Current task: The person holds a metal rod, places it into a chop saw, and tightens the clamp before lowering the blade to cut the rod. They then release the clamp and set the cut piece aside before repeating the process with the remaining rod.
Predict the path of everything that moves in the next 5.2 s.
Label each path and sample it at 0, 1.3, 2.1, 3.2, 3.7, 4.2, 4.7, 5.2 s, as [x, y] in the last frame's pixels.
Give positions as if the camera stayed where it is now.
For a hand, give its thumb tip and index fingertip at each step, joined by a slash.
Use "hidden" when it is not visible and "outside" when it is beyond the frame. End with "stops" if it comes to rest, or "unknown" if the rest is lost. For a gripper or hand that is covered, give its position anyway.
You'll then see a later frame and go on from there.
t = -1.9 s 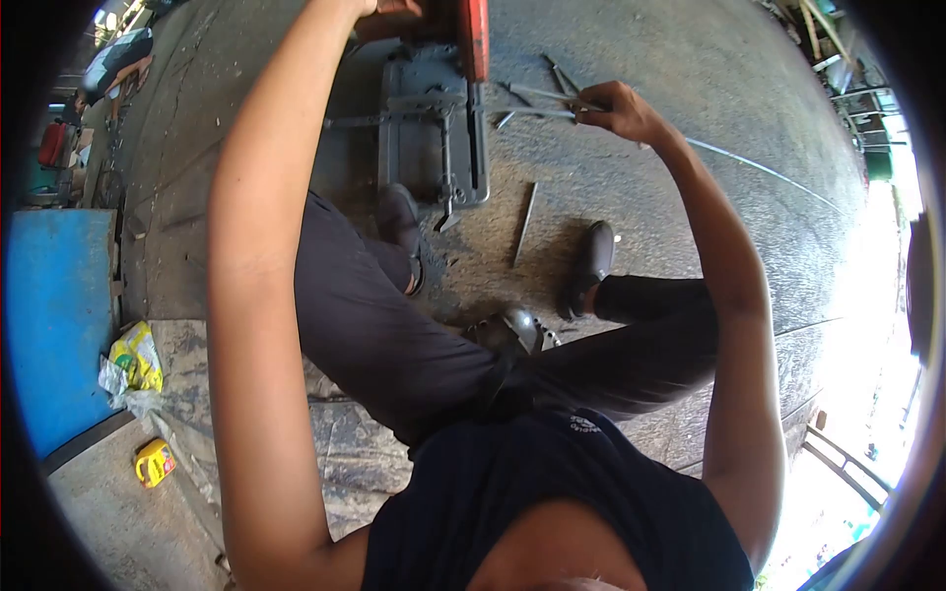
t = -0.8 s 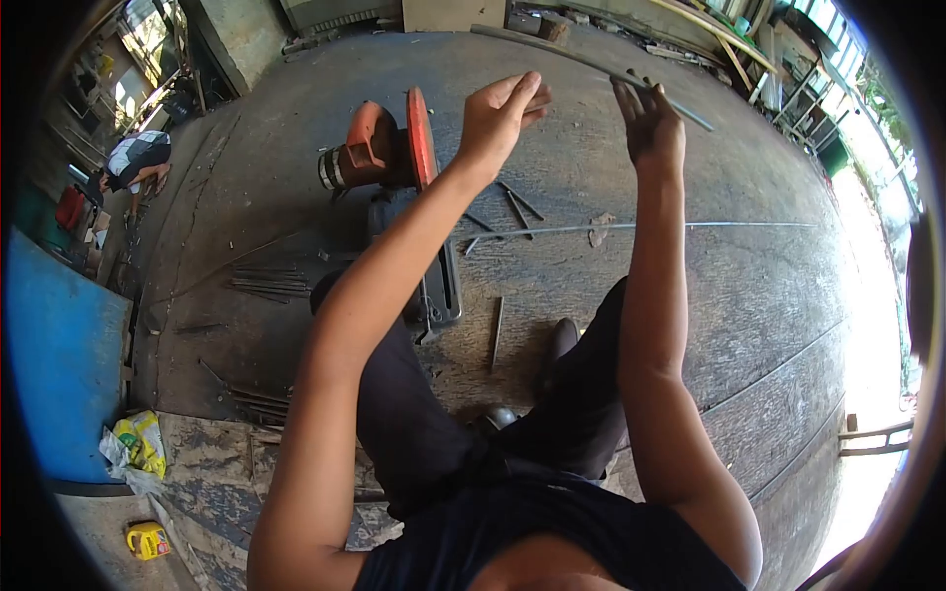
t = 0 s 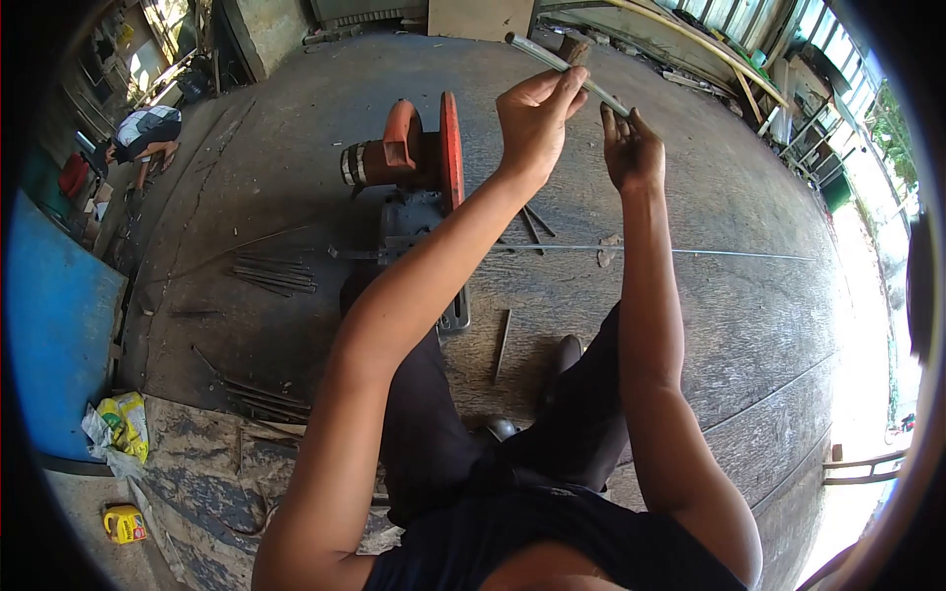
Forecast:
short metal rod: [573, 74] [571, 87] [572, 97] [269, 289] [302, 308] [282, 276] [270, 267] [296, 343]
left hand: [576, 73]/[585, 71] [452, 67]/[478, 57] [429, 49]/[468, 33] [252, 259]/[255, 257] [224, 283]/[215, 285] [211, 321]/[195, 315] [216, 326]/[205, 320] [237, 303]/[221, 292]
right hand: [636, 112]/[622, 107] [603, 96]/[589, 65] [594, 129]/[568, 80] [324, 315]/[323, 286] [309, 312]/[310, 304] [293, 283]/[295, 283] [276, 277]/[276, 271] [296, 349]/[301, 349]

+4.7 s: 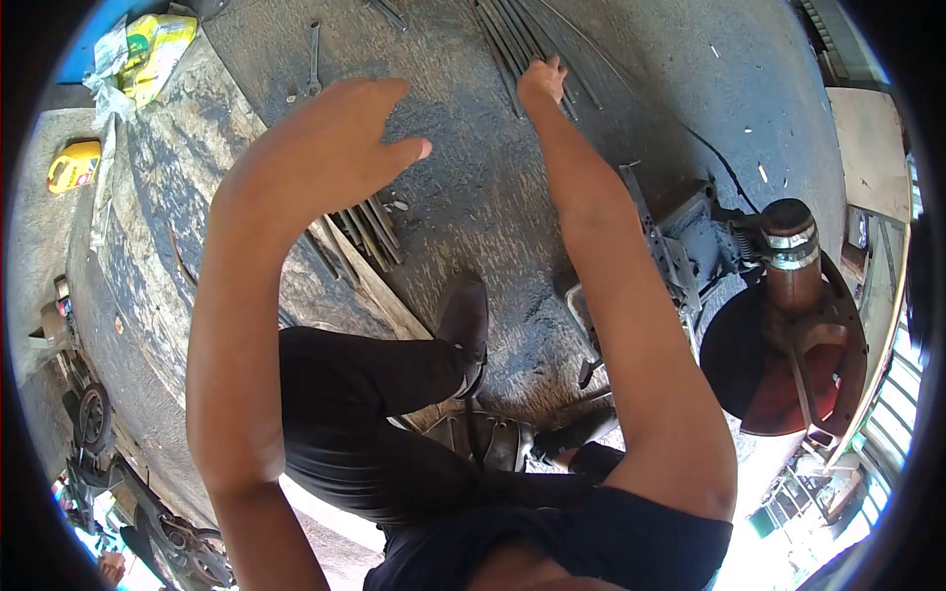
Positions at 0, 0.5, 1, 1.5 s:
chop saw with red guard: [732, 281] [732, 281] [732, 281] [714, 295]
short metal rod: [541, 62] [496, 249] [599, 392] [592, 388]
left hand: [419, 145]/[398, 84] [537, 200]/[511, 100] [750, 321]/[758, 224] [854, 435]/[870, 383]
right hand: [530, 76]/[536, 68] [481, 243]/[483, 242] [588, 382]/[583, 380] [679, 391]/[677, 386]

